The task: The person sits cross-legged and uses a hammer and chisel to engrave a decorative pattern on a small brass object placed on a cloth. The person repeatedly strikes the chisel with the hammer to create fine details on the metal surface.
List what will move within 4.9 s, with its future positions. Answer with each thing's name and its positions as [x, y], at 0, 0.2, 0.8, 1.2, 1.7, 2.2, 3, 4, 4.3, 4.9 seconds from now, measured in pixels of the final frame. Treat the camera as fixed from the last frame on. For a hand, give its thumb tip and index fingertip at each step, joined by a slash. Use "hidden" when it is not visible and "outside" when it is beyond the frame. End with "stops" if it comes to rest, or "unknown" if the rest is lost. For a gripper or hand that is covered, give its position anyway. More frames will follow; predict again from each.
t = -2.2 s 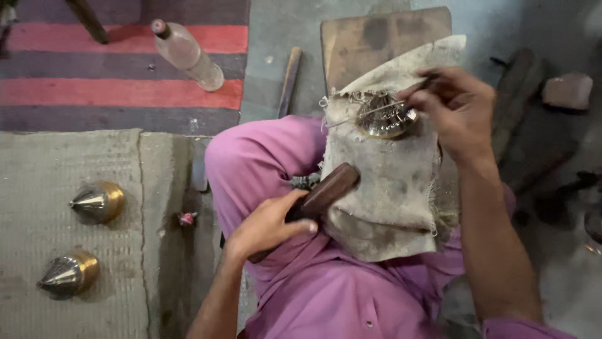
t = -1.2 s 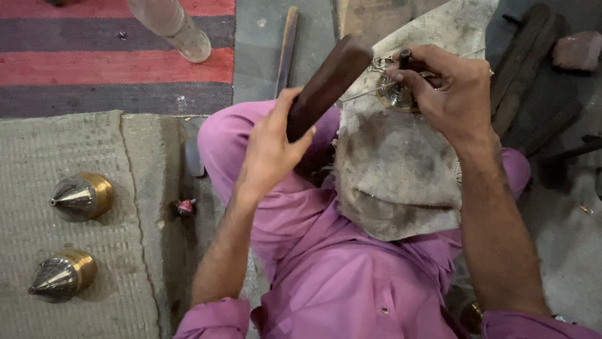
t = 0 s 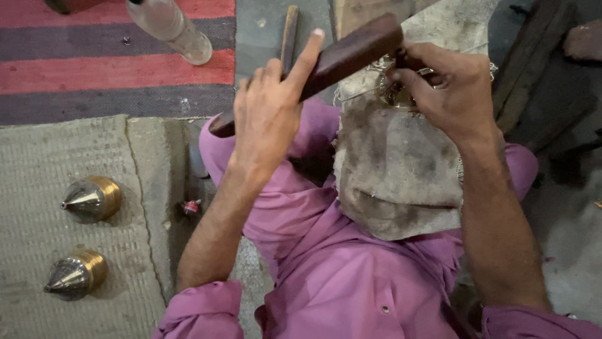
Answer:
dark wooden mallet bar: [312, 73] [321, 63] [326, 67] [329, 66] [325, 72] [334, 66] [339, 53] [341, 41] [350, 63] [365, 40]
small metal chisel: [400, 60] [401, 61] [404, 60] [405, 57] [409, 58] [414, 56] [420, 49] [430, 46] [433, 50] [443, 42]
left hand: [291, 88]/[315, 31] [310, 100]/[304, 30] [303, 91]/[322, 30] [312, 98]/[320, 30] [309, 92]/[328, 34] [308, 85]/[336, 25] [328, 94]/[330, 18] [317, 75]/[349, 16] [327, 85]/[350, 16] [349, 84]/outside
right hand: [403, 70]/[398, 53] [400, 69]/[398, 52] [403, 69]/[401, 51] [408, 67]/[403, 51] [411, 66]/[407, 48] [416, 63]/[415, 43] [418, 61]/[416, 39] [429, 59]/[424, 36] [433, 58]/[428, 37] [441, 59]/[437, 37]

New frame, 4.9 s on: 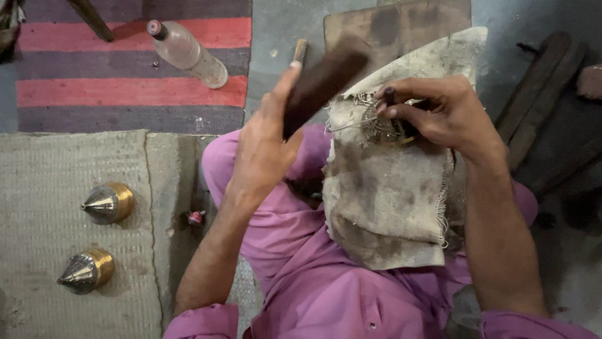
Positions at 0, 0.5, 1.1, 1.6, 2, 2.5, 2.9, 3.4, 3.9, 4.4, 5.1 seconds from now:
dark wooden mallet bar: [306, 99] [318, 95] [326, 104] [343, 93] [353, 91] [364, 80] [375, 73] [378, 76] [352, 109] [348, 239] [348, 239]
small metal chisel: [389, 99] [394, 99] [399, 100] [407, 97] [409, 96] [414, 91] [417, 88] [423, 90] [476, 54] [488, 52] [518, 56]
engraved brass cone: [388, 123] [388, 123] [388, 123] [388, 123] [388, 123] [388, 123] [388, 123] [388, 123] [388, 123] [388, 123] [400, 118]
left hand: [300, 131]/[291, 71] [303, 130]/[300, 69] [294, 115]/[324, 68] [300, 106]/[336, 58] [309, 104]/[346, 58] [316, 94]/[353, 51] [325, 108]/[349, 48] [325, 86]/[366, 49] [323, 140]/[327, 91] [395, 163]/[369, 109] [419, 168]/[429, 90]
right hand: [389, 113]/[383, 94] [395, 112]/[389, 94] [402, 111]/[394, 93] [412, 110]/[403, 88] [413, 108]/[406, 92] [417, 105]/[408, 89] [420, 101]/[412, 87] [425, 101]/[416, 87] [470, 53]/[464, 45] [488, 30]/[490, 17] [524, 19]/[531, 10]

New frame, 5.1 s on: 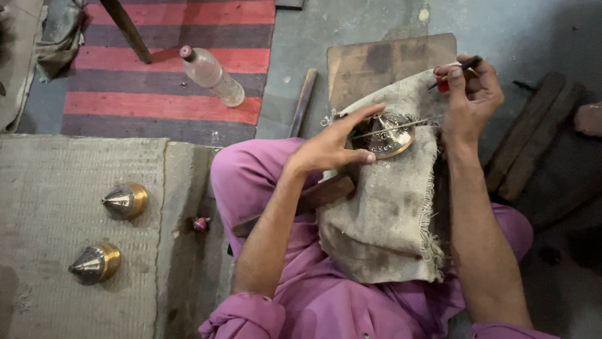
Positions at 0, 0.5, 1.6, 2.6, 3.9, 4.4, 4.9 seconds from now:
dark wooden mallet bar: [301, 202] [301, 202] [259, 138] [227, 92] [234, 89] [237, 95] [253, 97]
small metal chisel: [455, 73] [469, 74] [329, 109] [326, 110] [337, 108] [339, 112] [348, 109]
left hand: [381, 163]/[388, 98] [366, 129]/[366, 119] [288, 172]/[278, 144] [272, 131]/[257, 80] [279, 127]/[267, 83] [282, 129]/[273, 85] [282, 126]/[285, 84]
right hand: [455, 44]/[460, 37] [474, 43]/[480, 33] [328, 113]/[326, 101] [329, 112]/[324, 100] [335, 114]/[336, 99] [338, 113]/[337, 101] [348, 115]/[347, 102]

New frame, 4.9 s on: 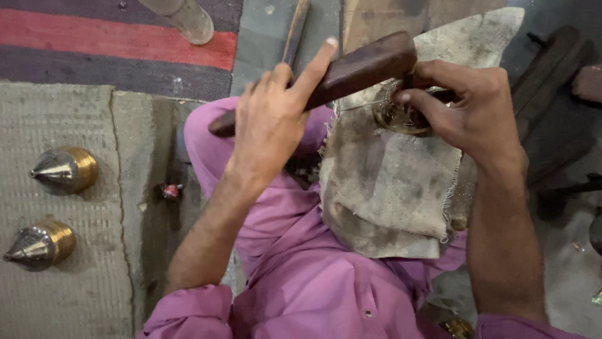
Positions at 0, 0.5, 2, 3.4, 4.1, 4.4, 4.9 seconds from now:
dark wooden mallet bar: [318, 85] [321, 85] [345, 74] [365, 71] [386, 69] [400, 75] [390, 79]
small metal chisel: [406, 85] [411, 82] [429, 83] [445, 79] [451, 81] [455, 78] [457, 81]
left hand: [306, 102]/[328, 45] [306, 103]/[326, 43] [328, 113]/[339, 41] [335, 106]/[360, 32] [353, 88]/[393, 31] [364, 97]/[398, 32] [358, 90]/[399, 31]
right hand: [405, 93]/[407, 74] [409, 92]/[410, 70] [430, 96]/[426, 75] [442, 95]/[438, 75] [451, 95]/[447, 75] [456, 93]/[449, 75] [459, 95]/[452, 76]

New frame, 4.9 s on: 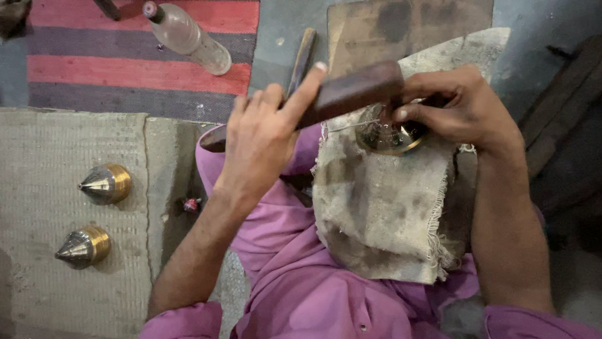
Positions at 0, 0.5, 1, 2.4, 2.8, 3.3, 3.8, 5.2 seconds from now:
dark wooden mallet bar: [309, 106] [310, 102] [316, 97] [273, 219] [273, 219] [273, 219] [273, 219] [248, 123]
small metal chisel: [395, 105] [399, 102] [403, 100] [513, 45] [507, 58] [499, 58] [371, 119] [347, 116]
left hand: [299, 116]/[312, 64] [300, 108]/[320, 60] [304, 105]/[329, 55] [375, 173]/[344, 115] [402, 181]/[389, 106] [378, 181]/[385, 108] [313, 177]/[307, 146] [261, 137]/[258, 85]
right hand: [398, 119]/[389, 100] [404, 118]/[395, 101] [407, 114]/[397, 97] [526, 9]/[529, 0] [523, 16]/[526, 4] [508, 21]/[507, 16] [367, 133]/[363, 113] [349, 122]/[344, 103]

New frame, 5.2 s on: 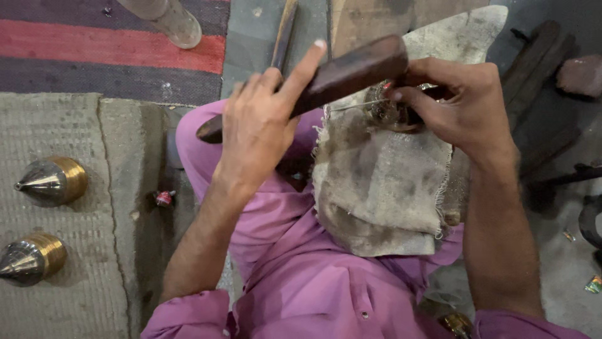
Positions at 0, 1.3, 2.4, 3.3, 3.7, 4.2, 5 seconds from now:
dark wooden mallet bar: [309, 90] [327, 85] [339, 71] [349, 76] [360, 81] [367, 79] [386, 69]
small metal chisel: [397, 85] [405, 81] [416, 84] [422, 84] [424, 86] [430, 85] [437, 81]
left hand: [299, 109]/[315, 47] [304, 93]/[327, 40] [318, 100]/[335, 43] [323, 88]/[346, 35] [337, 91]/[362, 43] [336, 86]/[370, 38] [344, 92]/[378, 28]
right hand: [397, 91]/[396, 70] [406, 92]/[403, 74] [417, 92]/[413, 73] [425, 93]/[424, 71] [427, 96]/[424, 76] [432, 95]/[429, 75] [438, 95]/[433, 75]

